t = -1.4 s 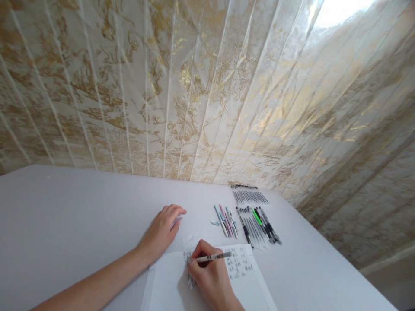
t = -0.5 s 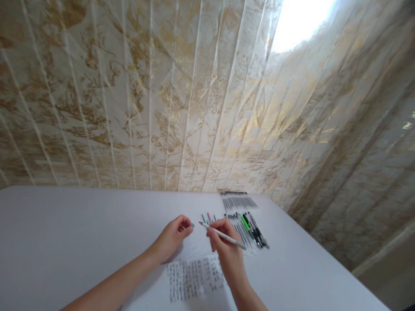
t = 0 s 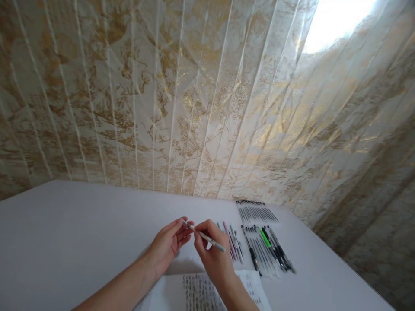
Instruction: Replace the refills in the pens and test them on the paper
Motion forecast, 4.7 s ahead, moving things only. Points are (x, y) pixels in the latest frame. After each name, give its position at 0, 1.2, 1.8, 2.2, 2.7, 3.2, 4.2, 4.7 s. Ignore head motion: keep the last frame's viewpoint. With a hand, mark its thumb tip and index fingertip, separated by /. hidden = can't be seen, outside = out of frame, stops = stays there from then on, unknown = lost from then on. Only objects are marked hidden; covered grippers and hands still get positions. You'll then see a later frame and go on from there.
white patterned pen: (206, 238) (287, 234) (291, 246) (294, 255) stops
light blue pen: (220, 228) (220, 228) (220, 228) (224, 239) (200, 245) (196, 243) (191, 233) (195, 237)
black ink refill: (228, 243) (228, 243) (228, 243) (228, 243) (228, 243) (217, 243) (217, 246) (219, 252)
left hand: (184, 222)/(187, 220) (194, 226)/(195, 230) (193, 230)/(194, 234) (193, 235)/(196, 238) (197, 244)/(202, 248) (194, 241)/(197, 246) (188, 232)/(192, 234) (190, 235)/(197, 236)
right hand: (197, 235)/(196, 238) (275, 228)/(279, 236) (270, 233)/(269, 237) (227, 248)/(227, 251) (234, 238)/(231, 241) (228, 251)/(226, 250) (230, 255)/(226, 253) (236, 263)/(230, 261)

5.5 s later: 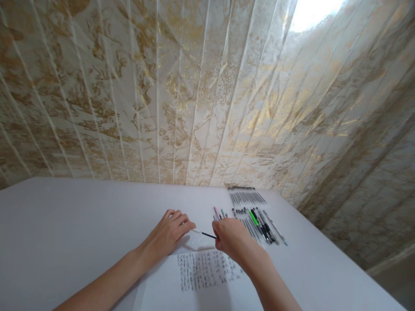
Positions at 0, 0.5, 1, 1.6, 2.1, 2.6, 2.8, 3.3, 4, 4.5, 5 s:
light blue pen: (191, 229) (190, 220) (190, 222) (191, 222) (192, 224) (191, 224) (190, 223) (191, 228) (204, 263) (201, 265) (200, 264)
black ink refill: (207, 235) (198, 217) hidden hidden hidden hidden hidden hidden hidden hidden hidden
left hand: (188, 229)/(195, 231) (188, 224)/(193, 226) (188, 226)/(194, 228) (187, 226)/(193, 226) (188, 227)/(195, 226) (186, 226)/(193, 225) (185, 226)/(192, 225) (188, 226)/(193, 229) (172, 220)/(182, 215) (169, 220)/(177, 217) (170, 220)/(178, 218)
right hand: (220, 239)/(216, 237) (212, 214)/(208, 215) (202, 221)/(195, 221) (202, 224)/(201, 221) (199, 220)/(203, 230) (199, 221)/(201, 228) (198, 224)/(199, 226) (195, 230)/(195, 234) (187, 268)/(185, 266) (188, 269)/(188, 272) (187, 270)/(188, 272)

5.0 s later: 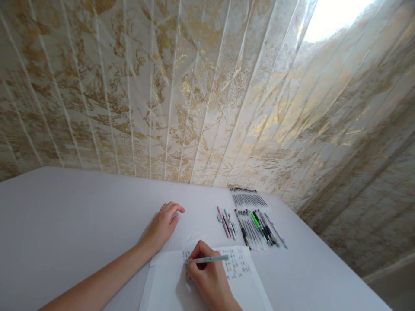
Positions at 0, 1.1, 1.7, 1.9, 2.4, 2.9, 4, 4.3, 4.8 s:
light blue pen: (209, 259) (209, 260) (210, 261) (210, 260) (217, 258) (246, 263) (236, 207) (224, 209) (215, 215)
light blue pen cap: (219, 219) (219, 219) (219, 219) (219, 219) (219, 219) (222, 218) (199, 217) (198, 214) (201, 221)
left hand: (177, 216)/(184, 215) (177, 217)/(184, 216) (177, 217)/(185, 216) (178, 216)/(185, 216) (179, 217)/(188, 215) (219, 222)/(223, 220) (197, 216)/(203, 213) (195, 216)/(201, 212) (204, 217)/(206, 222)
right hand: (194, 265)/(194, 266) (194, 266)/(195, 267) (195, 266)/(196, 268) (195, 266)/(195, 268) (195, 259)/(196, 263) (218, 247)/(216, 254) (223, 209)/(222, 211) (210, 210)/(210, 214) (203, 221)/(201, 224)

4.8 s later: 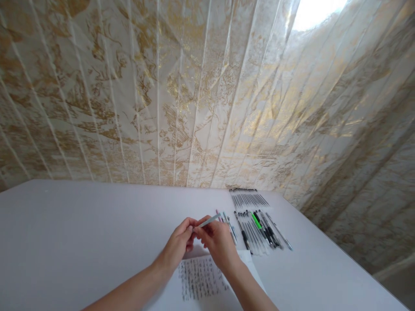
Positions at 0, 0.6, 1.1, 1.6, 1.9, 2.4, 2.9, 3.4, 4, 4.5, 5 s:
light blue pen: (207, 222) (278, 224) (277, 225) (277, 231) stops
pink pen: (219, 215) (219, 215) (219, 215) (220, 222) (198, 234) (177, 232) (175, 231) (169, 222) (172, 225) (172, 229) (173, 235)
black ink refill: (226, 227) (226, 227) (226, 227) (225, 228) (225, 229) (224, 230) (215, 225) (210, 215) (213, 216) (207, 222) (207, 226)
left hand: (198, 223)/(201, 228) (206, 275)/(214, 263) (212, 269)/(218, 257) (198, 246)/(210, 242) (192, 237)/(203, 235) (188, 232)/(195, 232) (188, 229)/(194, 230) (184, 218)/(189, 218) (188, 221)/(193, 223) (188, 226)/(195, 227) (187, 229)/(196, 216)
right hand: (197, 227)/(196, 230) (278, 226)/(280, 229) (280, 224)/(275, 225) (225, 234)/(225, 233) (211, 227)/(211, 229) (223, 223)/(223, 220) (220, 224)/(219, 223) (219, 216)/(213, 219) (222, 215)/(218, 218) (213, 219)/(212, 223) (215, 222)/(212, 228)

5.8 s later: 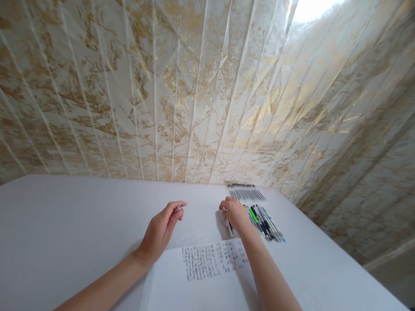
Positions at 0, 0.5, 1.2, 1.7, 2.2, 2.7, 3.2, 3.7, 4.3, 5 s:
pink pen: (174, 211) (180, 212) (182, 213) (182, 214) (182, 215) (182, 214) (174, 215) (252, 178) (252, 193) (213, 263)
black ink refill: (181, 207) (189, 208) hidden hidden hidden hidden hidden hidden hidden hidden
pink pen cap: (227, 224) (227, 224) (227, 224) (227, 224) (227, 224) (227, 224) (227, 224) (227, 224) (216, 223) (156, 214)
left hand: (179, 212)/(184, 207) (183, 214)/(190, 210) (182, 215)/(191, 212) (183, 217)/(190, 215) (184, 218)/(191, 217) (182, 217)/(189, 216) (186, 216)/(193, 214) (213, 218)/(218, 212) (212, 221)/(213, 224) (164, 217)/(165, 217)
right hand: (226, 211)/(221, 212) (207, 205)/(203, 205) (192, 211)/(190, 212) (192, 214)/(191, 213) (190, 214)/(192, 218) (191, 214)/(191, 216) (191, 217)/(192, 218) (248, 196)/(248, 198) (234, 194)/(231, 193) (193, 264)/(194, 266)

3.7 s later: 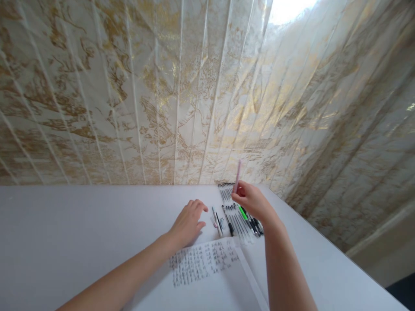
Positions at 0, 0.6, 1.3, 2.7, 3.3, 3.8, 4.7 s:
pink pen: (237, 177) (237, 192) (199, 266) (198, 262) (197, 263) (205, 258) (199, 244)
pink pen cap: (213, 222) (203, 224) (138, 221) (143, 233) (144, 232) (149, 236) (167, 254)
left hand: (201, 219)/(206, 213) (201, 223)/(202, 225) (147, 222)/(150, 222) (152, 231)/(152, 236) (153, 230)/(154, 235) (157, 236)/(162, 236) (172, 257)/(174, 266)
right hand: (234, 195)/(234, 196) (219, 194)/(216, 193) (178, 270)/(179, 271) (179, 271)/(180, 273) (180, 272)/(181, 275) (182, 253)/(182, 256) (178, 251)/(178, 256)

